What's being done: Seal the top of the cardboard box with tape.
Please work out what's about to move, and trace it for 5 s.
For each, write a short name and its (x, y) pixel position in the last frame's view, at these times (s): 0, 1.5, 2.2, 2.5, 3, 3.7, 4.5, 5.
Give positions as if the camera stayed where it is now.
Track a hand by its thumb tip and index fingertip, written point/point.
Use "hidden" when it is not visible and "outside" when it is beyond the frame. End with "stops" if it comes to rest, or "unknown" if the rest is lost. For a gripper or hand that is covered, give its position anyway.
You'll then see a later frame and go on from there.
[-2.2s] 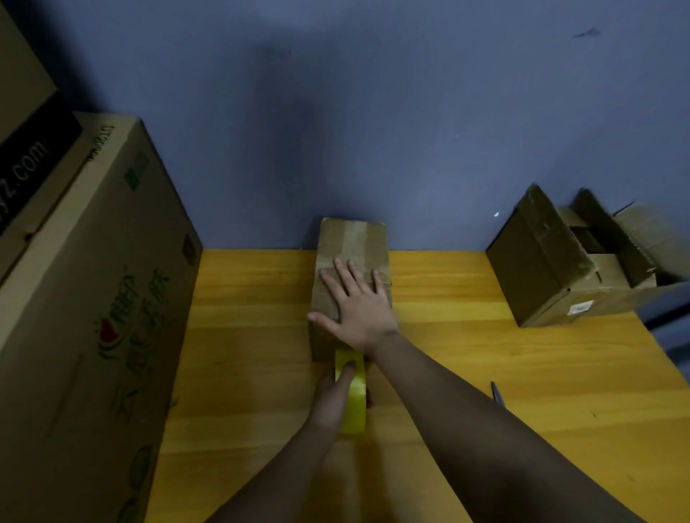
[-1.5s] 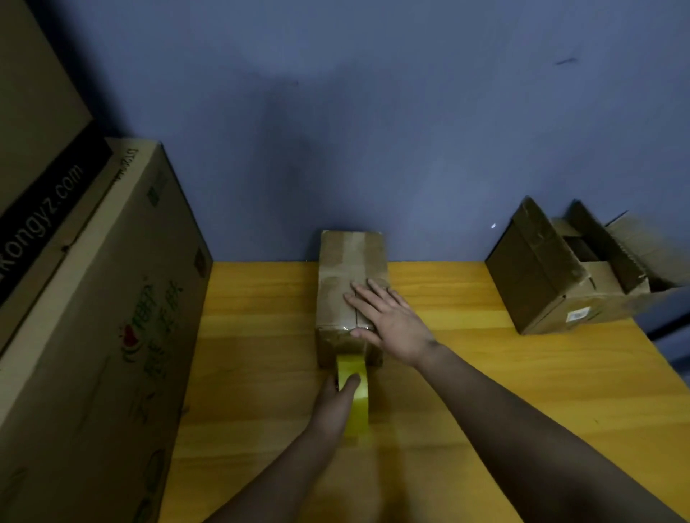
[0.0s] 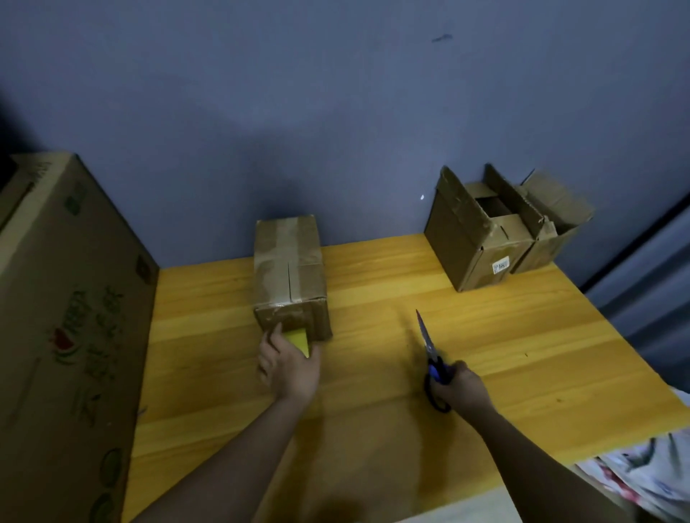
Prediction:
yellowish roll of packing tape: (295, 350) (300, 365) (301, 367) (300, 366) (297, 381) (296, 389) (306, 410) (303, 412)
blue-handled scissors: (433, 362) (344, 311) (326, 315) (328, 315) (331, 327) (373, 379) (361, 380) (361, 380)
left hand: (315, 340)/(276, 324) (297, 343)/(285, 350) (296, 343)/(282, 350) (295, 343)/(283, 351) (295, 363)/(286, 366) (329, 402)/(309, 383) (328, 406)/(315, 397) (284, 299)/(288, 264)
right hand: (429, 381)/(447, 376) (349, 331)/(363, 313) (331, 336)/(345, 317) (337, 336)/(352, 310) (339, 346)/(357, 323) (380, 390)/(393, 374) (337, 343)/(334, 348) (282, 315)/(281, 317)

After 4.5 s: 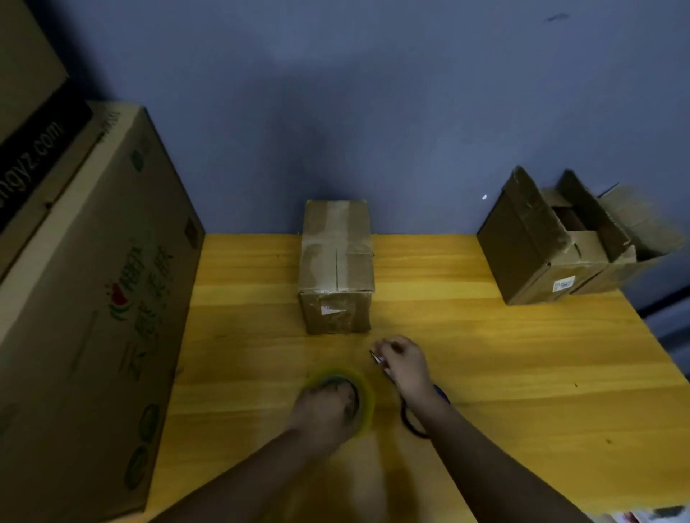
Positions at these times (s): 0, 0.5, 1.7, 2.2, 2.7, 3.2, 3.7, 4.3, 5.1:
small closed cardboard box: (336, 265) (336, 265) (338, 257) (317, 276) (318, 289) (326, 285) stops
left hand: (364, 404)/(349, 391) (332, 286)/(341, 251) (328, 298)/(332, 248) (367, 335)/(348, 276) (297, 261)/(253, 243) (299, 257)/(263, 225) (329, 289)/(321, 251) (294, 259)/(257, 240) (269, 257)/(264, 255)
right hand: (379, 340)/(375, 345) (328, 302)/(326, 304) (339, 304)/(344, 267) (331, 265)/(338, 250) (346, 260)/(385, 236) (363, 258)/(386, 235) (324, 286)/(328, 255) (354, 253)/(392, 240) (381, 257)/(371, 267)

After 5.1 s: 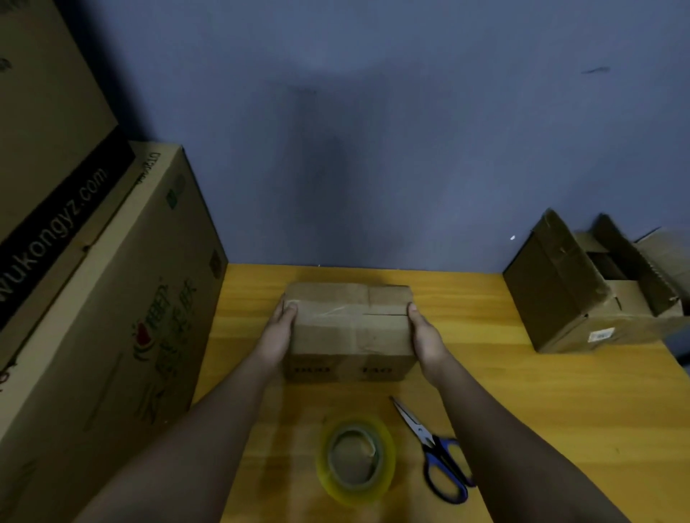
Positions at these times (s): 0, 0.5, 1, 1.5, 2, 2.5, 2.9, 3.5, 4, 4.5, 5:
yellowish roll of packing tape: (356, 458) (356, 458) (356, 458) (358, 454) (397, 426) (401, 375) (386, 328) (356, 314) (355, 315) (345, 333) (363, 384)
left hand: (293, 298)/(288, 294) (291, 302)/(294, 328) (360, 414)/(354, 386) (366, 481)/(368, 450) (391, 444)/(399, 427) (432, 393)/(400, 354) (409, 301)/(396, 304) (380, 270)/(383, 291) (376, 278)/(368, 291) (367, 283)/(373, 316) (365, 330)/(379, 344)
right hand: (408, 303)/(395, 310) (410, 300)/(410, 321) (443, 348)/(450, 340) (426, 430)/(419, 428) (415, 389)/(412, 375) (411, 293)/(419, 305) (420, 251)/(419, 263) (416, 190)/(422, 206) (410, 176)/(423, 193) (394, 159)/(403, 172) (349, 258)/(356, 262)

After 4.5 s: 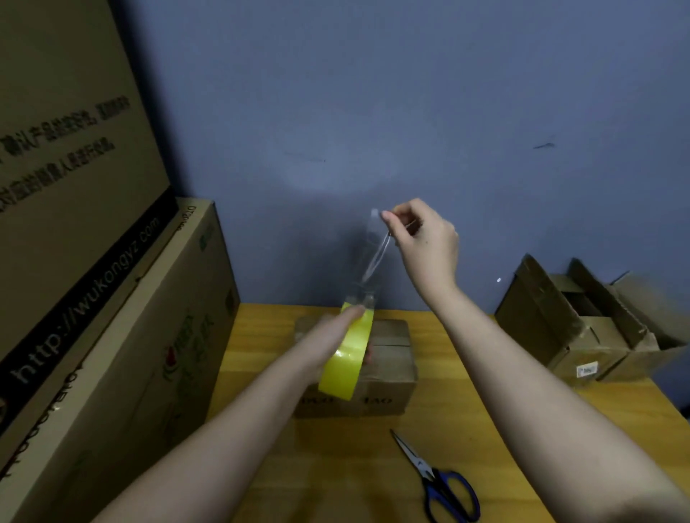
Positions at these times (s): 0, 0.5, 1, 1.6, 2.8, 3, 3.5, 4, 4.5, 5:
yellowish roll of packing tape: (347, 352) (363, 400) (360, 400) (359, 402) (360, 398) (360, 397) (361, 394) (355, 436) (351, 426) (348, 428)
left hand: (365, 309)/(371, 335) (364, 351)/(377, 365) (367, 355)/(370, 367) (365, 359)/(368, 369) (368, 354)/(367, 365) (368, 352)/(370, 365) (371, 339)/(363, 358) (360, 386)/(364, 413) (359, 374)/(353, 394) (358, 397)/(360, 399)
right hand: (385, 210)/(392, 220) (351, 294)/(357, 297) (350, 309)/(354, 312) (352, 317)/(359, 320) (359, 320)/(344, 310) (357, 315)/(340, 308) (348, 313)/(344, 314) (350, 312)/(343, 316) (341, 354)/(343, 321) (337, 370)/(351, 350)

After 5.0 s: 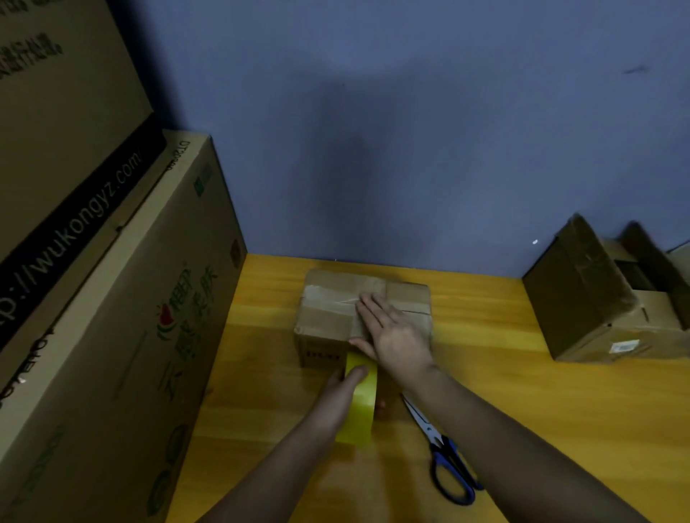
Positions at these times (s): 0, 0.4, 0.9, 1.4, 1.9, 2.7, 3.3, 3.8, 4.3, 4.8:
small closed cardboard box: (363, 320) (363, 320) (360, 326) (358, 334) (362, 337) (358, 338) stops
yellowish roll of packing tape: (358, 399) (360, 398) (344, 381) (356, 309) (379, 293) (315, 372) (292, 386) (292, 390) (294, 390) (295, 397)
left hand: (370, 369)/(372, 369) (371, 389)/(371, 371) (344, 368)/(350, 356) (363, 289)/(368, 293) (396, 262)/(383, 277) (352, 321)/(319, 323) (340, 347)/(316, 336) (336, 356)/(309, 355) (326, 358)/(304, 364) (328, 357)/(309, 362)
right hand: (348, 337)/(364, 315) (352, 344)/(360, 306) (348, 321)/(354, 284) (379, 293)/(371, 292) (391, 298)/(386, 310) (377, 288)/(378, 312) (378, 289)/(378, 308) (378, 289)/(379, 304) (347, 318)/(363, 287) (320, 377)/(335, 322)

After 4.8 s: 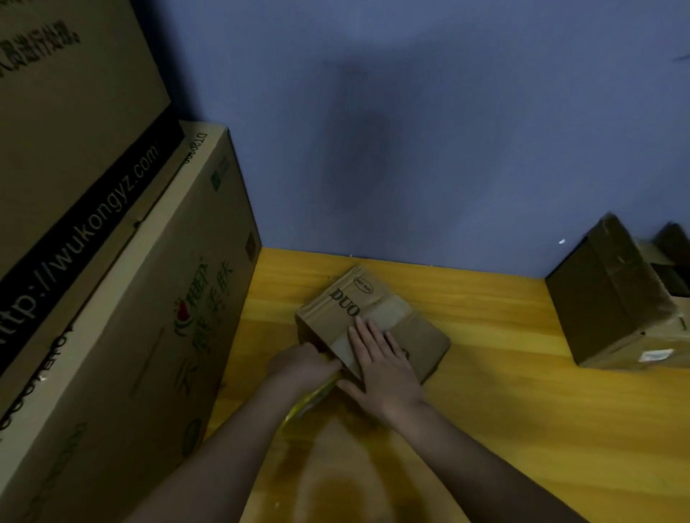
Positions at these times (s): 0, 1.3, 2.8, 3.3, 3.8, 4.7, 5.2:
small closed cardboard box: (372, 343) (371, 338) (412, 318) (412, 314) (405, 312) stops
yellowish roll of packing tape: (310, 396) (307, 390) (438, 266) (391, 289) (356, 317) stops
left hand: (345, 357)/(324, 360) (311, 366)/(312, 376) (461, 252)/(466, 217) (427, 269)/(434, 243) (390, 302)/(387, 277) (387, 295)/(375, 261) (378, 302)/(368, 271)
right hand: (337, 377)/(351, 321) (337, 345)/(353, 328) (441, 279)/(436, 290) (438, 266)/(434, 297) (438, 268)/(438, 294) (371, 321)/(393, 271) (376, 319)/(389, 273)

